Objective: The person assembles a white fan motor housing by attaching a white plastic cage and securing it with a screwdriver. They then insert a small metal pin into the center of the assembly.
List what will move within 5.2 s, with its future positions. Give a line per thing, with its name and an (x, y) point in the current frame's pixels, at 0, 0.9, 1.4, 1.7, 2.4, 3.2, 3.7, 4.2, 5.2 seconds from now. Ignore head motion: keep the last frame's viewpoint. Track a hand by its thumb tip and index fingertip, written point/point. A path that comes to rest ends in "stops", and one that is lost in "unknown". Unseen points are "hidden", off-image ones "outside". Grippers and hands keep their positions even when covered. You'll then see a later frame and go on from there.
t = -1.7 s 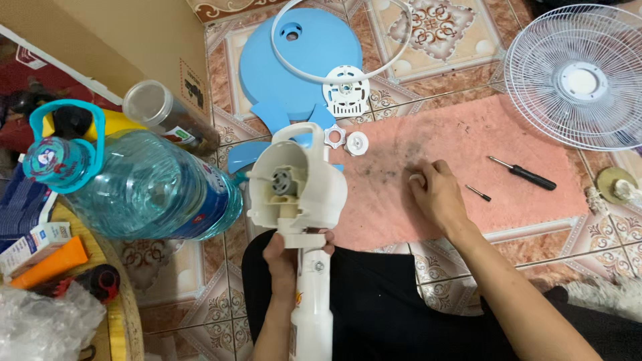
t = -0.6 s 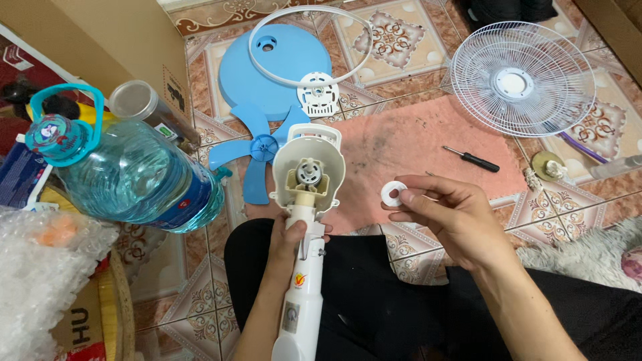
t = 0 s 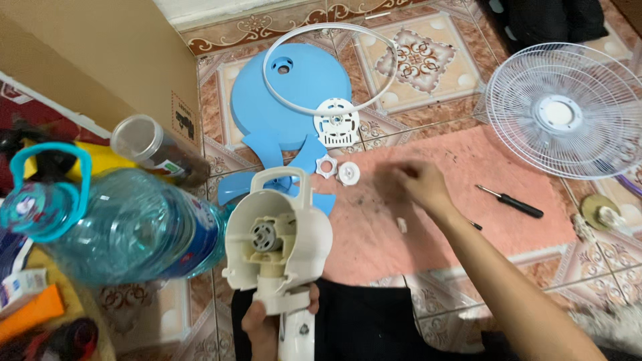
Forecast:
white fan motor housing with stand column: (276, 259) (271, 247) outside outside outside outside outside (452, 341) (431, 308)
white slotted motor cover: (336, 122) (408, 154) outside outside outside outside outside (537, 333) (516, 312)
left hand: (260, 307)/(295, 272) (264, 287)/(288, 265) outside/(422, 329) outside/(396, 314) outside/(385, 303) outside/(387, 327) outside/(364, 346) (416, 295)/(418, 264) outside/(404, 266)
right hand: (398, 178)/(389, 170) (437, 155)/(432, 156) outside/(553, 354) outside/(564, 328) outside/(510, 314) outside/(536, 353) outside (488, 359)/(564, 231) (487, 355)/(531, 237)

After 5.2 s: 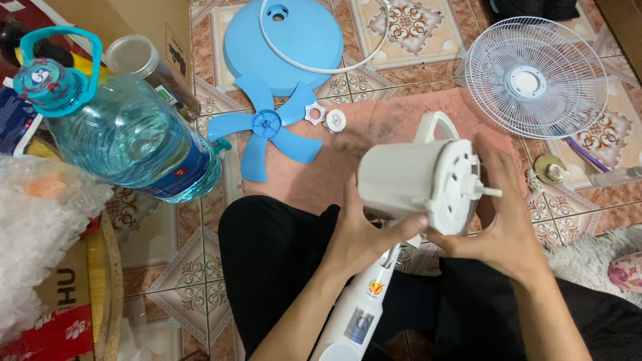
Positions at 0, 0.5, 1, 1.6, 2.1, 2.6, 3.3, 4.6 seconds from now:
white fan motor housing with stand column: (393, 201) (398, 214) (390, 218) (357, 259) (359, 254) (364, 292) (354, 284) (319, 260)
white slotted motor cover: (456, 188) (466, 216) (447, 220) (382, 204) (365, 192) (387, 237) (383, 238) (339, 207)
left hand: (419, 226)/(375, 173) (454, 284)/(368, 162) (427, 272)/(362, 167) (349, 228)/(359, 195) (332, 219)/(352, 192) (380, 270)/(372, 191) (400, 219)/(385, 181) (328, 180)/(339, 166)
right hand: (434, 240)/(477, 142) (445, 283)/(475, 171) (417, 271)/(457, 177) (387, 292)/(458, 161) (446, 209)/(447, 158) (431, 237)/(422, 189) (422, 241)/(408, 194) (378, 199)/(359, 176)

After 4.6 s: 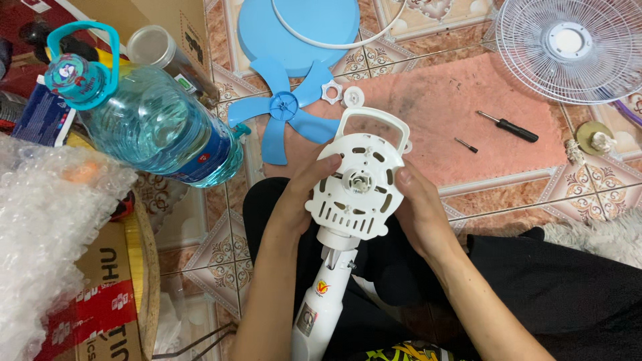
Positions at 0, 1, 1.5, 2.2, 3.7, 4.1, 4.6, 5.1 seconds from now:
white slotted motor cover: (358, 186) (356, 187) (354, 185) (358, 187) (349, 189) stops
left hand: (345, 157)/(357, 144) (342, 157)/(358, 148) (341, 157)/(356, 158) (350, 161)/(349, 131) (331, 164)/(351, 158) (326, 166)/(344, 162) (325, 162)/(342, 152) (327, 166)/(343, 168)
right hand: (398, 175)/(378, 153) (395, 180)/(378, 158) (394, 178)/(377, 157) (400, 181)/(376, 156) (423, 162)/(402, 148) (476, 95)/(467, 91) (474, 80)/(470, 84) (465, 85)/(465, 87)

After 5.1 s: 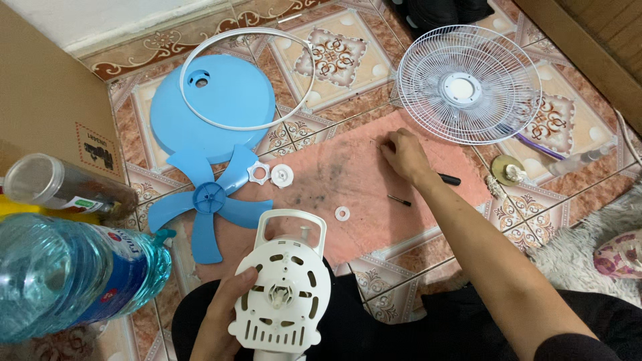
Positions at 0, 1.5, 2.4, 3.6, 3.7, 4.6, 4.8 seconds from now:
white fan motor housing with stand column: (275, 353) outside outside outside outside outside outside
white slotted motor cover: (280, 296) (281, 309) (283, 307) (290, 301) (291, 300) (287, 300) (282, 304)
black-handled screwdriver: (446, 178) (446, 178) (446, 178) (426, 176) (425, 176) (299, 293) (290, 286)
left hand: (252, 276)/(274, 268) (257, 289)/(281, 246) (259, 290)/(284, 249) (266, 285)/(284, 252) (269, 285)/(279, 238) (257, 284)/(271, 226) (257, 289)/(279, 236)
right hand: (381, 148)/(382, 149) (305, 286)/(298, 292) (307, 290)/(295, 286) (391, 178)/(392, 162) (420, 183)/(419, 164) (340, 303)/(308, 292) (339, 300)/(305, 293)

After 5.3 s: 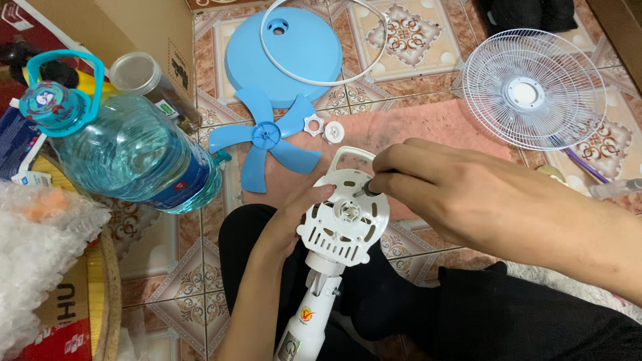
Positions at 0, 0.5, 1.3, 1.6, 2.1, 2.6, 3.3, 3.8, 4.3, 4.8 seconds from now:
left hand: (332, 192)/(343, 167) (333, 191)/(346, 171) (331, 191)/(343, 190) (336, 190)/(348, 163) (334, 191)/(341, 162) (330, 190)/(342, 169) (336, 189)/(342, 162) (337, 191)/(349, 164) (339, 195)/(344, 166) (338, 196)/(350, 174)
right hand: (428, 201)/(374, 193) (414, 200)/(390, 203) (390, 210)/(366, 194) (411, 173)/(383, 183) (425, 184)/(398, 195) (421, 187)/(389, 199) (431, 181)/(407, 206) (406, 194)/(396, 197) (370, 210)/(416, 197) (384, 213)/(430, 205)

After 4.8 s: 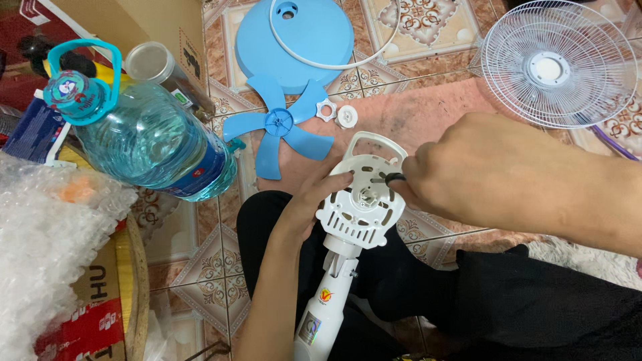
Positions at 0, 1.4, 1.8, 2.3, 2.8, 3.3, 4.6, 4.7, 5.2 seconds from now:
white slotted motor cover: (363, 201) (352, 199) (350, 206) (350, 200) (356, 202) (357, 202) (361, 202) stops
black-handled screwdriver: (394, 178) hidden hidden hidden hidden (374, 205) (379, 211) (378, 210) (397, 215)
left hand: (352, 180)/(364, 157) (347, 175)/(361, 173) (343, 171)/(352, 169) (330, 167)/(349, 154) (339, 225)/(334, 165) (342, 225)/(337, 163) (339, 222)/(337, 165) stops
right hand: (400, 195)/(448, 186) (396, 209)/(400, 226) (399, 197)/(344, 196) (418, 181)/(403, 208) (429, 201)/(414, 223) (451, 244)/(420, 237) (442, 222)/(401, 216) (433, 247)/(415, 221) (422, 243)/(462, 228)

